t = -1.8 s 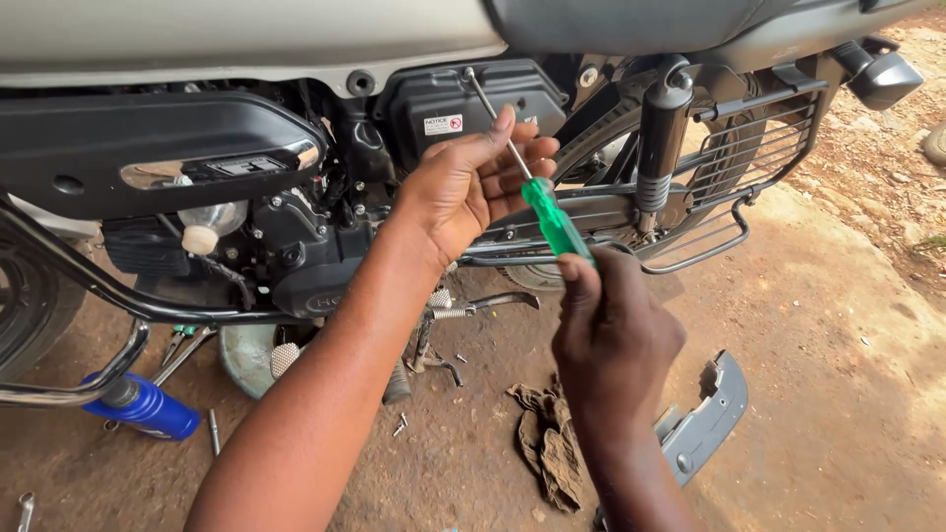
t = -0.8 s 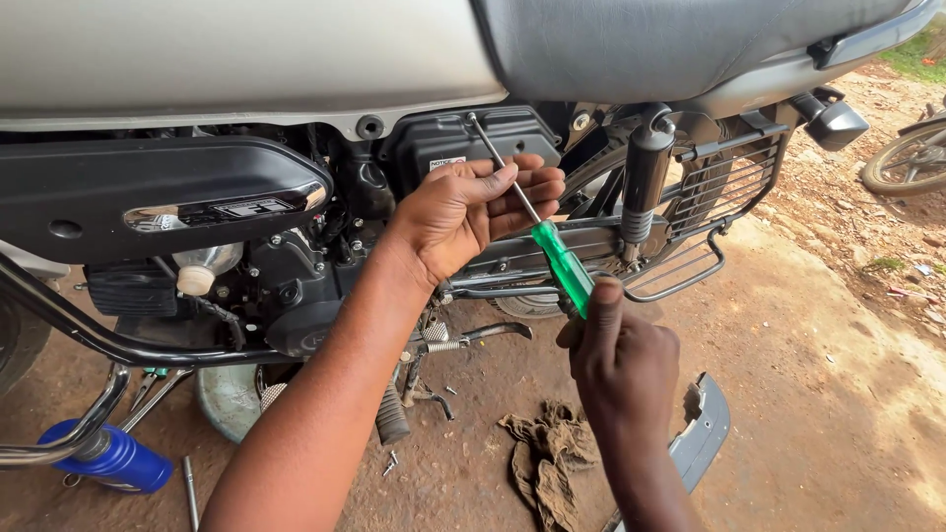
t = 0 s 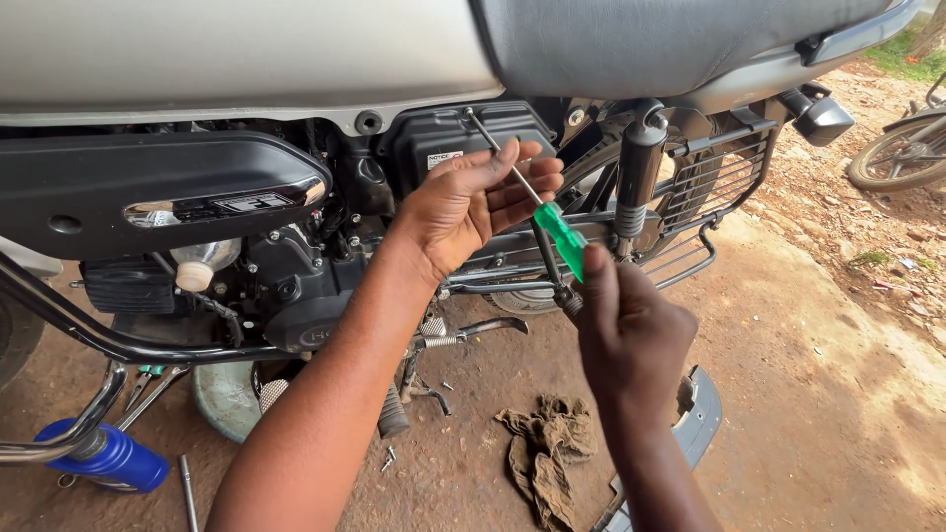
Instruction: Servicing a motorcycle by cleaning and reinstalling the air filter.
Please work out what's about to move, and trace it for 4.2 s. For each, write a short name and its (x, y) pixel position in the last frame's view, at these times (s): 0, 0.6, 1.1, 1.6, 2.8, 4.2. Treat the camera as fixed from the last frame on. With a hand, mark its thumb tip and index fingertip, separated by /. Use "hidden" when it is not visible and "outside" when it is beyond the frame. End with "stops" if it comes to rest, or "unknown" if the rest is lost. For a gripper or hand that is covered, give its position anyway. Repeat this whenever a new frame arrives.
green-handled screwdriver: (545, 216) (544, 208) (540, 219) (534, 221) (533, 214) (543, 190)
left hand: (507, 142)/(526, 152) (504, 142)/(514, 154) (502, 143)/(508, 158) (495, 141)/(501, 159) (491, 132)/(501, 153) (384, 464)/(376, 457)
right hand: (586, 268)/(586, 281) (598, 224)/(552, 267) (573, 225)/(527, 232) (535, 245)/(550, 221) (559, 219)/(515, 249) (546, 226)/(549, 177)

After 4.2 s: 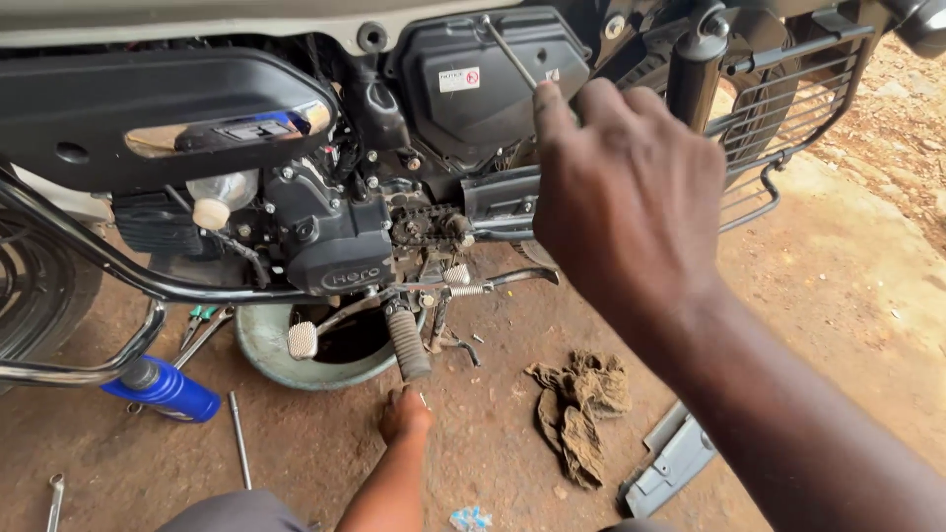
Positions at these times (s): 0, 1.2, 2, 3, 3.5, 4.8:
green-handled screwdriver: (544, 98) (523, 261) (507, 275) (494, 263) stops
left hand: (414, 405)/(407, 397) (499, 218)/(504, 219) (433, 179)/(449, 179) (443, 174)/(455, 174) (440, 169)/(457, 178) (474, 181)/(486, 195)
right hand: (547, 140)/(551, 81) (533, 274)/(537, 247) (520, 292)/(513, 264) (501, 293)/(501, 261) (499, 295)/(492, 258) (508, 299)/(513, 298)

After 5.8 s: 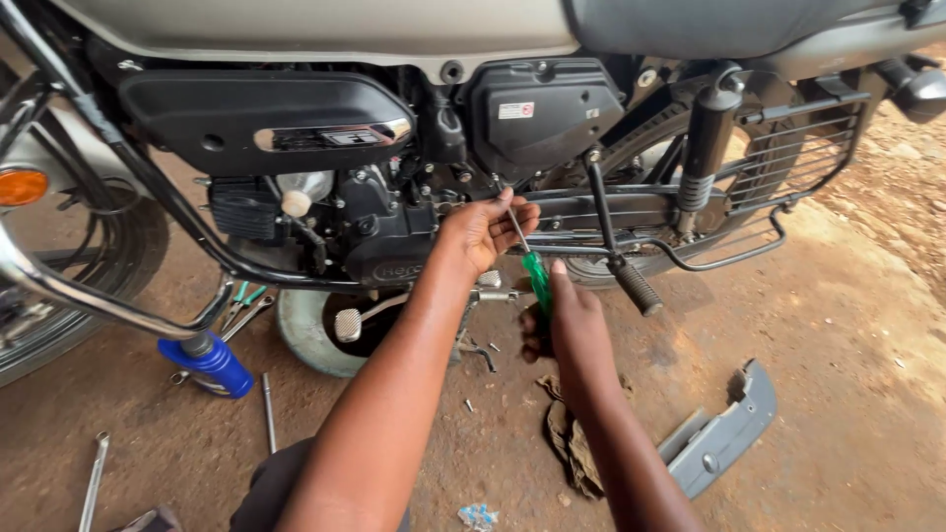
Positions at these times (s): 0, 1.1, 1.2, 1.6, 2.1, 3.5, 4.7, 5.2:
left hand: (506, 193)/(517, 205) (498, 191)/(509, 202) (498, 193)/(509, 203) (497, 188)/(506, 198) (498, 186)/(506, 197) (502, 191)/(519, 201) (522, 206)/(532, 216) (522, 207)/(529, 215)
right hand: (552, 270)/(515, 289) (533, 288)/(515, 287) (518, 289)/(541, 270) (522, 284)/(531, 276) (554, 275)/(514, 281) (525, 284)/(542, 267) (570, 266)/(532, 278) (555, 269)/(538, 287)

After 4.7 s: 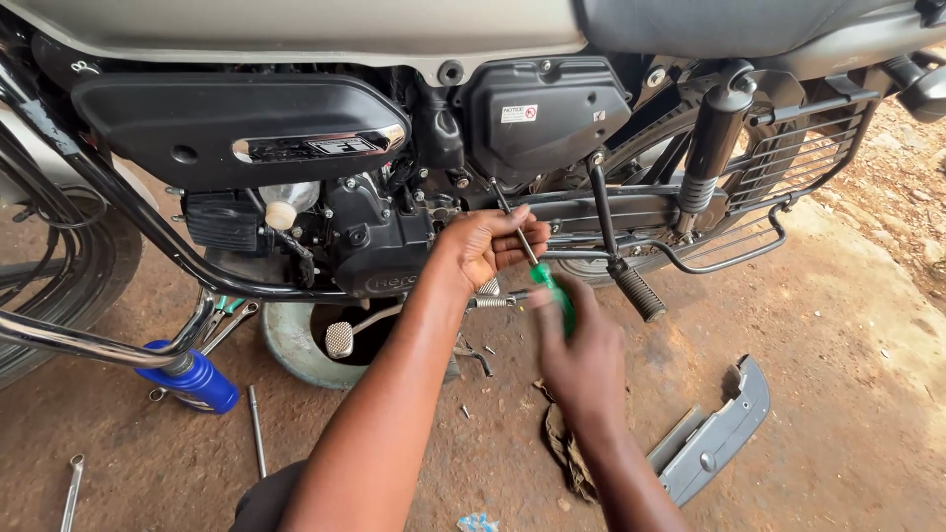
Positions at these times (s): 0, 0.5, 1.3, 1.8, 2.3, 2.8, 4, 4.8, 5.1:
green-handled screwdriver: (538, 267) (532, 269) (529, 267) (532, 272) (532, 270) (533, 273) (540, 297) (583, 298) (609, 288)
small silver screw: (464, 411) (464, 411) (464, 411) (464, 411) (464, 411) (464, 411) hidden hidden (532, 412)
left hand: (520, 206)/(530, 216) (520, 207)/(528, 215) (514, 203)/(530, 212) (514, 202)/(524, 212) (510, 193)/(518, 208) (507, 189)/(515, 205) (504, 385)/(503, 377) (455, 418)/(461, 416) (525, 410)/(527, 409)
right hand: (575, 274)/(534, 285) (558, 275)/(539, 293) (554, 274)/(532, 294) (552, 272)/(528, 282) (519, 287)/(547, 257) (546, 282)/(532, 266) (561, 297)/(535, 290) (600, 301)/(575, 296) (615, 299)/(593, 292)

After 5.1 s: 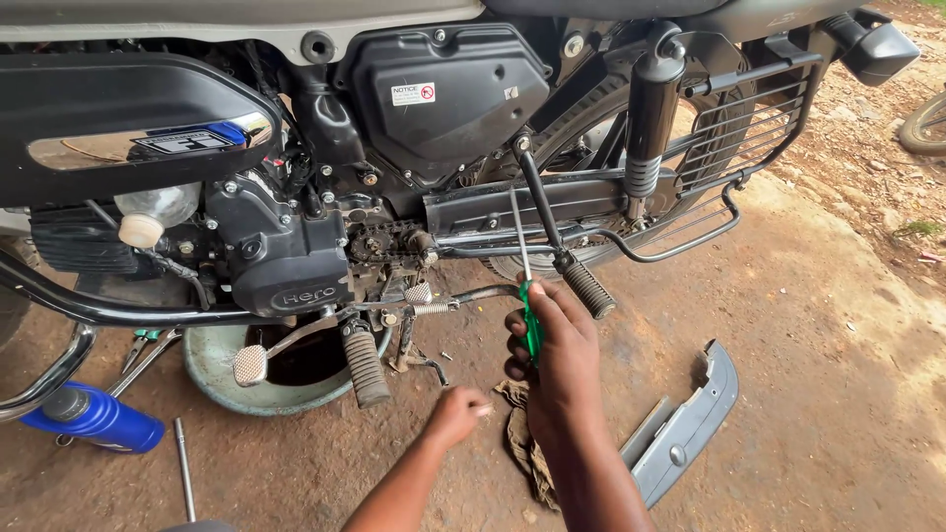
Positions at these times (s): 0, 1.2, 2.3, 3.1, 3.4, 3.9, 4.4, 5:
green-handled screwdriver: (528, 281) (617, 214) (629, 180) (642, 176) (637, 178) (628, 193) (640, 179) (639, 182)
small silver screw: (485, 411) (583, 108) (608, 79) (587, 74) (586, 82) (584, 79) (553, 80) (570, 80)
left hand: (484, 408)/(486, 407) (554, 100)/(570, 106) (578, 127)/(604, 119) (610, 130)/(632, 138) (610, 129)/(627, 143) (604, 137)/(624, 147) (615, 127)/(625, 138) (616, 117)/(624, 132)
right hand: (532, 292)/(514, 286) (616, 248)/(625, 213) (639, 187)/(640, 160) (704, 218)/(686, 243) (693, 226)/(679, 262) (647, 232)/(648, 172) (648, 192)/(644, 170) (658, 190)/(652, 202)

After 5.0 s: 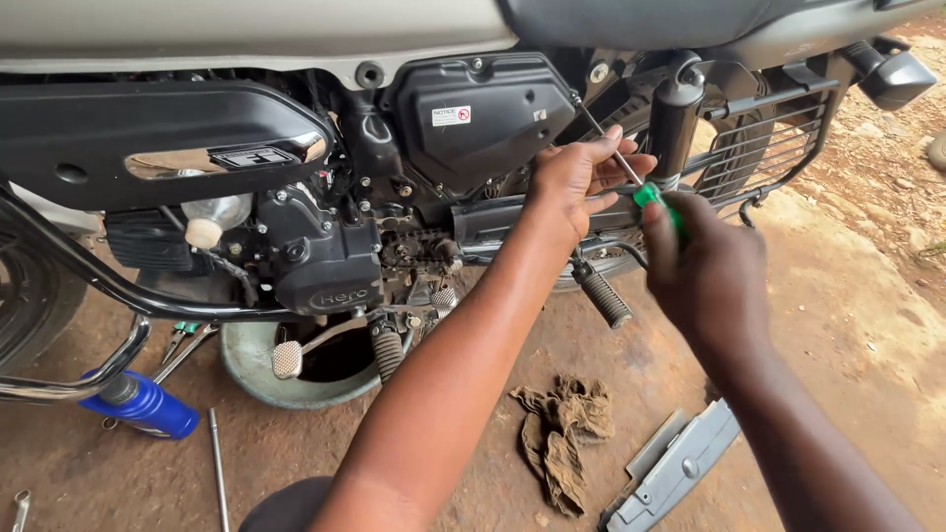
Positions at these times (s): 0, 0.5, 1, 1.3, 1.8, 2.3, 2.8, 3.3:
small silver screw: (575, 98) (582, 104) (556, 107) (560, 103) (566, 109) (569, 113) (570, 100) (571, 95)
left hand: (621, 130)/(628, 144) (623, 129)/(630, 145) (603, 125)/(610, 139) (603, 125)/(609, 139) (599, 121)/(607, 139) (599, 115)/(607, 138) (620, 140)/(649, 156) (626, 147)/(640, 161)
right hand: (658, 197)/(654, 209) (677, 204)/(651, 222) (698, 204)/(657, 222) (640, 207)/(652, 211) (629, 212)/(653, 198) (660, 203)/(627, 227) (671, 186)/(648, 203) (683, 230)/(677, 254)

